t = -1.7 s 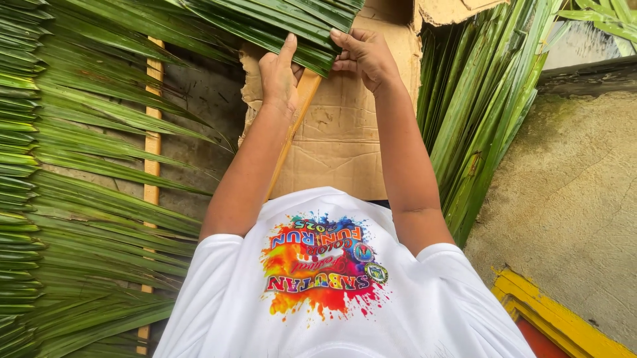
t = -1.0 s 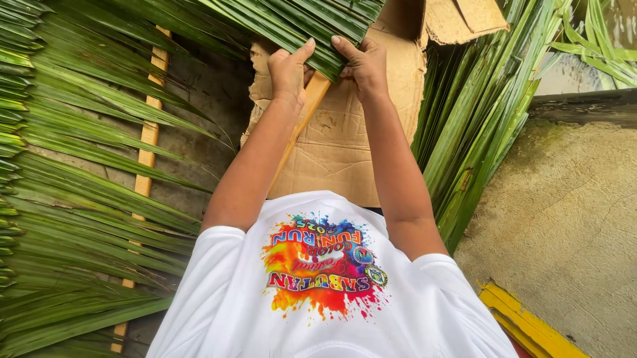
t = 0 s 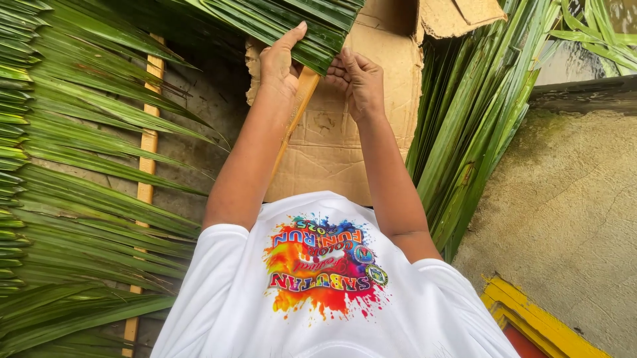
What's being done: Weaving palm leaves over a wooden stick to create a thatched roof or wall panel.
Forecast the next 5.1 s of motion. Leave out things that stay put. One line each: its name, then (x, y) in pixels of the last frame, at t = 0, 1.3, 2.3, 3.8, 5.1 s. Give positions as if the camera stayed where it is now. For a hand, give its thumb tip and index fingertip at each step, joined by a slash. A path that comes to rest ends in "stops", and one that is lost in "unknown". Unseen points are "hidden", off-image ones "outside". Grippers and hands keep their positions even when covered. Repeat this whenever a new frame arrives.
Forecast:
woven palm leaf panel on a bamboo stick: (291, 20) (295, 19) (294, 19) (296, 12) outside
left hand: (306, 25)/(297, 35) (319, 34)/(305, 48) (315, 43)/(287, 54) (306, 29)/(276, 57) (306, 34)/(285, 54)
right hand: (340, 52)/(334, 55) (326, 73)/(334, 63) (343, 32)/(335, 35) (328, 28)/(325, 25) (285, 10)/outside

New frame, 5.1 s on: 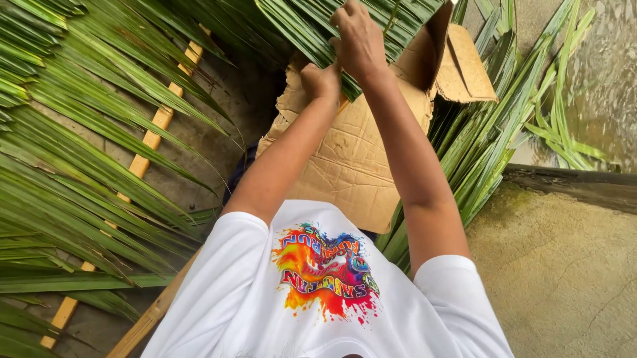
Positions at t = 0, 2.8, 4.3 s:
woven palm leaf panel on a bamboo stick: (338, 25) (362, 39) (338, 44)
thin pale stitching strip: (392, 18) (374, 20) (381, 33)
left hand: (344, 64)/(322, 74) (332, 60)/(313, 66) (341, 59)/(314, 75)
right hand: (334, 40)/(337, 25) (323, 10)/(337, 23) (360, 78)/(367, 80)

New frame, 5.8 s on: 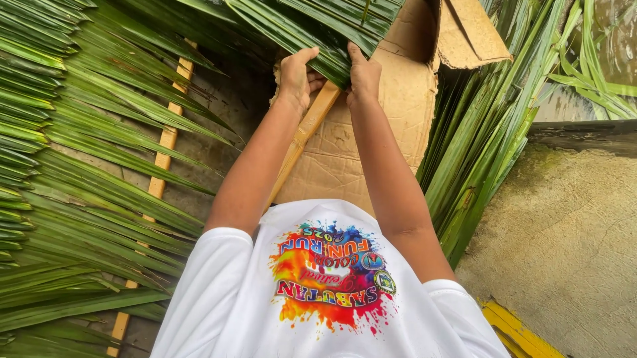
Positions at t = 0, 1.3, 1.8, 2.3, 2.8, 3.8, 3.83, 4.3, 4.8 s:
woven palm leaf panel on a bamboo stick: (323, 24) (325, 26) (330, 27) (329, 26) (329, 23) (322, 34) stops
left hand: (318, 50)/(318, 56) (330, 46)/(315, 58) (325, 56)/(295, 68) (320, 50)/(289, 61) (315, 57)/(301, 63) (339, 46)/(320, 59) (338, 47)/(324, 58) (343, 49)/(323, 67) (340, 51)/(314, 66)
right hand: (348, 42)/(348, 48) (346, 45)/(352, 47) (347, 49)/(353, 49) (344, 52)/(350, 51) (344, 51)/(351, 52) (346, 50)/(354, 49) (347, 52)/(353, 49) (391, 54)/(390, 48) (350, 52)/(358, 52)

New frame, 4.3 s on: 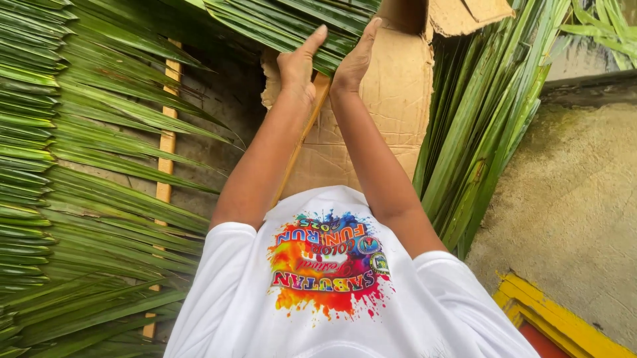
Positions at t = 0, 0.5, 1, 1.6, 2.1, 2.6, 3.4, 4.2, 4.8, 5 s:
woven palm leaf panel on a bamboo stick: (301, 20) (304, 21) (303, 20) (304, 7) outside (316, 5) (309, 8) outside outside outside
thin pale stitching strip: outside outside outside outside outside outside outside (316, 13) (328, 7) outside
left hand: (329, 30)/(311, 51) (325, 33)/(302, 52) (326, 33)/(323, 33) (325, 22)/(318, 26) (325, 21)/(316, 34) (326, 17)/(315, 31) (328, 16)/(321, 27) (334, 21)/(324, 27) (337, 9)/(322, 26) (339, 11)/(321, 31)
right hand: (380, 28)/(381, 21) (337, 31)/(346, 30) (337, 23)/(344, 27) (324, 16)/(340, 28) unknown

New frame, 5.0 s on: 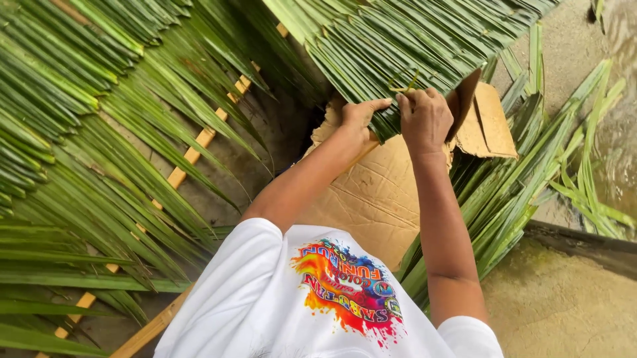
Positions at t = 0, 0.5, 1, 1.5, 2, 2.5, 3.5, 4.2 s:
woven palm leaf panel on a bamboo stick: (403, 42) (370, 78) (369, 83) (364, 80) (371, 93) stops
thin pale stitching strip: (403, 87) (387, 79) (386, 83) (374, 73) (390, 95) (390, 97) (389, 99) (391, 103)
left hand: (395, 100)/(373, 107) (386, 95)/(372, 99) (383, 96)/(374, 96) (387, 81)/(379, 79) (384, 100)/(376, 101) (384, 101)/(374, 103) (384, 102)/(374, 104) (385, 104)/(371, 111)
right hand: (397, 97)/(408, 101) (433, 115)/(436, 107) (398, 103)/(397, 108) (400, 124)/(405, 130) (390, 122)/(396, 129) (389, 121)/(395, 129) (386, 120)/(390, 129) (383, 134)/(388, 138)

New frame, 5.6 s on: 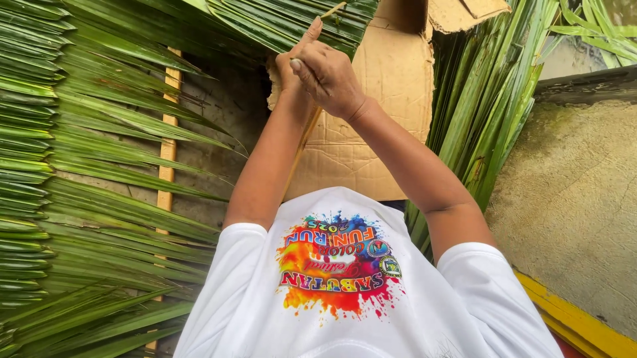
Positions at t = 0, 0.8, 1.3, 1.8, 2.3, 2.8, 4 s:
woven palm leaf panel on a bamboo stick: (294, 18) (299, 28) (292, 25) (295, 37) (289, 41) (315, 29) (315, 29)
thin pale stitching strip: (331, 12) (315, 103) (307, 75) (316, 50) (323, 31) stops
left hand: (311, 40)/(318, 34) (319, 29)/(304, 56) (315, 37)/(300, 50) (300, 41)/(298, 44) (290, 60)/(289, 61) (260, 113)/(262, 125) (330, 142)/(330, 150)
right hand: (294, 62)/(310, 75) (257, 172)/(281, 185) (347, 107)/(307, 97) (415, 90)/(409, 83) (487, 140)/(486, 132) (454, 151)/(450, 161) (477, 167)/(485, 172)

